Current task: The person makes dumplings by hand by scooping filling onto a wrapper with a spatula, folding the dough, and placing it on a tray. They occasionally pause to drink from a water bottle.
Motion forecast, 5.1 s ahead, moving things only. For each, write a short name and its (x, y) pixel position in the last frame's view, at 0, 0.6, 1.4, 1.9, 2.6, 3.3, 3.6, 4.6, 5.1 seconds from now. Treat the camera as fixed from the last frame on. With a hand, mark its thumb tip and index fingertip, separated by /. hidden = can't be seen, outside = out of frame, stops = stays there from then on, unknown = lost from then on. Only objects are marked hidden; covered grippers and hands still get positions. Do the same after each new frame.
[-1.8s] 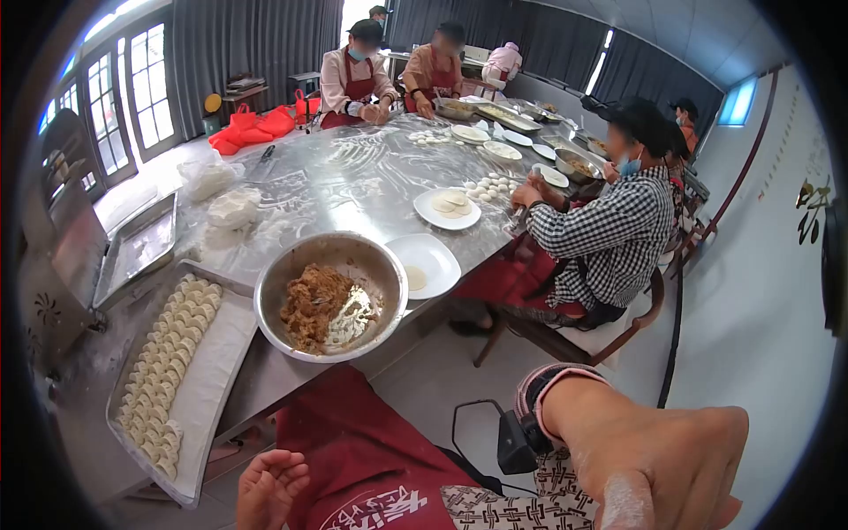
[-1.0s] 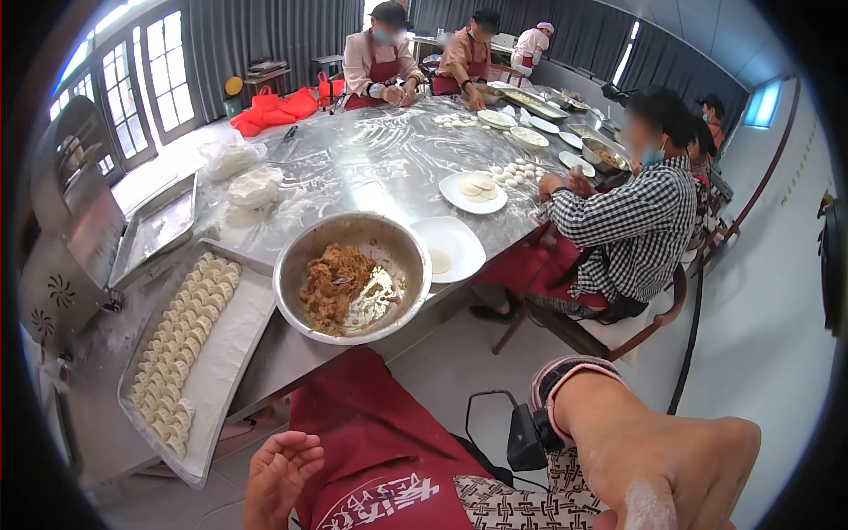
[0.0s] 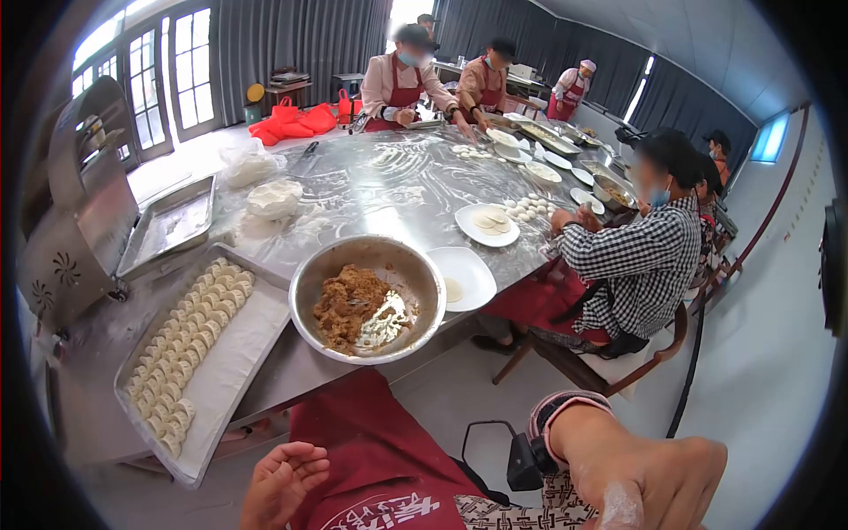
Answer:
round white dumpling wrapper: (452, 290) (452, 290) (449, 291) (462, 257) (330, 346) (334, 354) (338, 342) (283, 391) (308, 402)
flat metal filling spatula: (355, 302) (355, 302) (355, 302) (355, 302) hidden hidden hidden (355, 300) (359, 319)
left hand: (286, 467)/(305, 448) (295, 443)/(311, 430) (327, 420)/(343, 410) (318, 423)/(335, 410) (329, 344)/(323, 337) (328, 345)/(334, 345) (312, 343)/(315, 341) (275, 393)/(274, 374) (307, 396)/(311, 385)

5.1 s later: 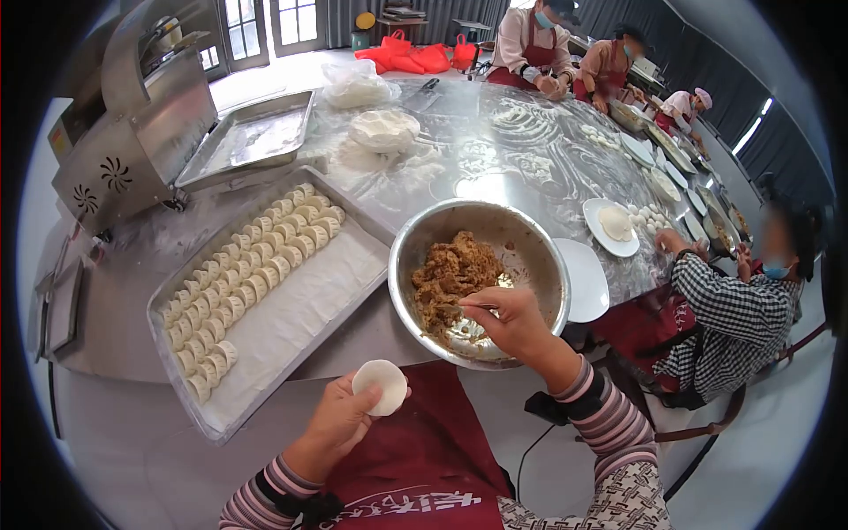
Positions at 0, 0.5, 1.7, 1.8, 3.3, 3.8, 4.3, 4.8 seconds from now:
round white dumpling wrapper: (380, 387) (379, 384) (385, 371) (390, 368) (390, 372) (391, 374) (399, 364) (392, 373)
flat metal filling spatula: (470, 307) (467, 312) (484, 303) (485, 303) (420, 396) (423, 396) (457, 369) (455, 375)
left hand: (385, 389)/(391, 373) (370, 374)/(383, 367) (373, 360)/(389, 351) (378, 355)/(396, 348) (349, 347)/(397, 346) (353, 350)/(395, 349) (363, 340)/(404, 340) (353, 346)/(400, 348)
right hand: (467, 311)/(465, 303) (470, 308)/(465, 308) (498, 288)/(491, 296) (498, 291)/(489, 298) (444, 443)/(443, 434) (444, 442)/(441, 431) (470, 393)/(470, 381) (491, 377)/(481, 368)

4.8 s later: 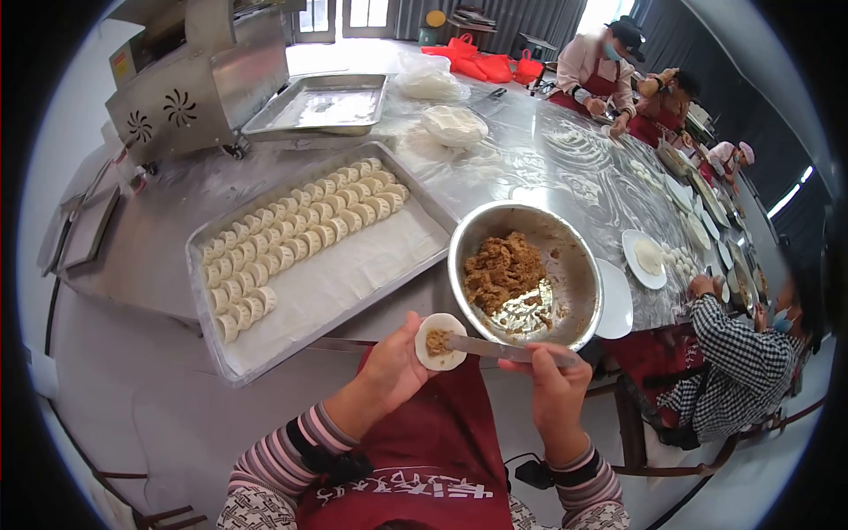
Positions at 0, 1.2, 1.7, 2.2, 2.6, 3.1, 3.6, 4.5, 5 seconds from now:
round white dumpling wrapper: (440, 342) (435, 350) (441, 349) (444, 335) (437, 335) (431, 337) (441, 350) (439, 423) (422, 410)
flat metal filling spatula: (501, 351) (532, 313) (516, 316) (490, 349) (465, 362) (446, 387) (522, 281) stops
left hand: (410, 309)/(451, 320) (405, 316)/(441, 329) (413, 315)/(448, 327) (410, 303)/(449, 309) (400, 304)/(443, 308) (393, 305)/(439, 310) (407, 314)/(453, 324) (452, 432)/(464, 405) (428, 429)/(430, 390)
right hand: (535, 355)/(527, 347) (542, 318)/(540, 313) (526, 319)/(522, 315) (512, 378)/(511, 367) (472, 414)/(476, 401) (473, 429)/(471, 422) (532, 290)/(525, 285) (447, 414)/(457, 402) (434, 421)/(436, 403)

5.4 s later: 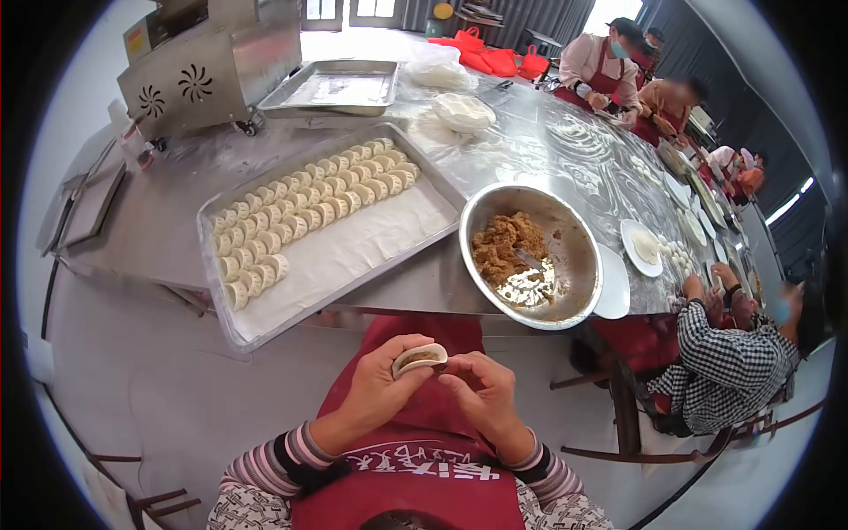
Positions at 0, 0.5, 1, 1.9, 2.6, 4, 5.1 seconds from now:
round white dumpling wrapper: (420, 360) (422, 361) (421, 360) (423, 357) (427, 353) (428, 346) (439, 353)
left hand: (429, 371)/(430, 344) (436, 372)/(434, 345) (433, 369)/(435, 342) (429, 364)/(438, 339) (427, 358)/(435, 334) (431, 361)/(436, 321) (436, 360)/(454, 321)
right hand: (441, 377)/(446, 361) (444, 369)/(448, 360) (444, 361)/(447, 351) stops

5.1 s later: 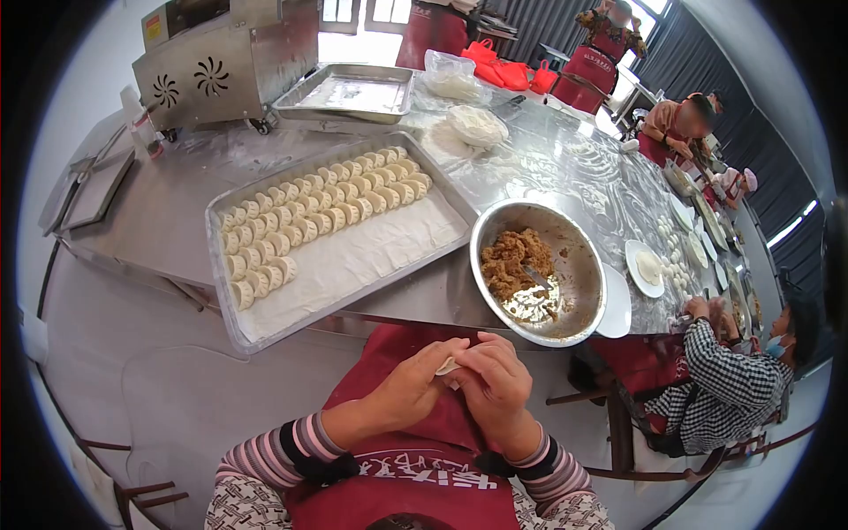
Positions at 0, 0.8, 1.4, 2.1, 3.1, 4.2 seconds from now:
round white dumpling wrapper: (448, 366) (441, 357) hidden hidden (427, 359) (436, 354)
left hand: (444, 372)/(464, 334) (445, 372)/(446, 325) (442, 378)/(452, 359) (446, 366)/(454, 338) stops
right hand: (452, 367)/(458, 359) (446, 373)/(443, 360) (422, 376)/(421, 357) (433, 372)/(434, 367) (442, 358)/(439, 344) (452, 357)/(453, 340)

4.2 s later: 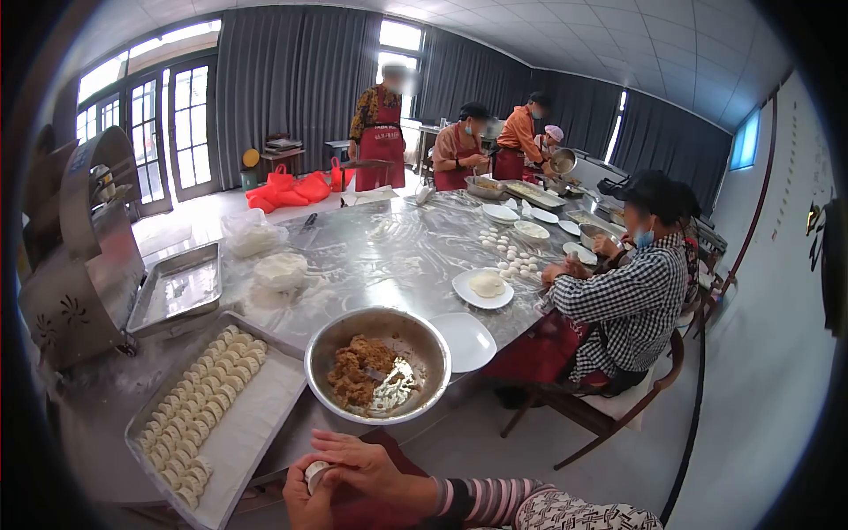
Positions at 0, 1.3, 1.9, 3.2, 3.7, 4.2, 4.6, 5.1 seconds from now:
left hand: (328, 472)/(321, 456) (300, 478)/(329, 466) (294, 473)/(339, 468) (262, 463)/(322, 457) (278, 466)/(324, 460) (275, 469)/(320, 460) (276, 468)/(322, 457) (275, 467)/(314, 459)
right hand: (328, 470)/(318, 459) (337, 495)/(328, 488) (334, 505)/(326, 500) (335, 492)/(313, 461) (322, 497)/(300, 485) (324, 496)/(300, 477) (322, 484)/(312, 467) (324, 479)/(312, 473)

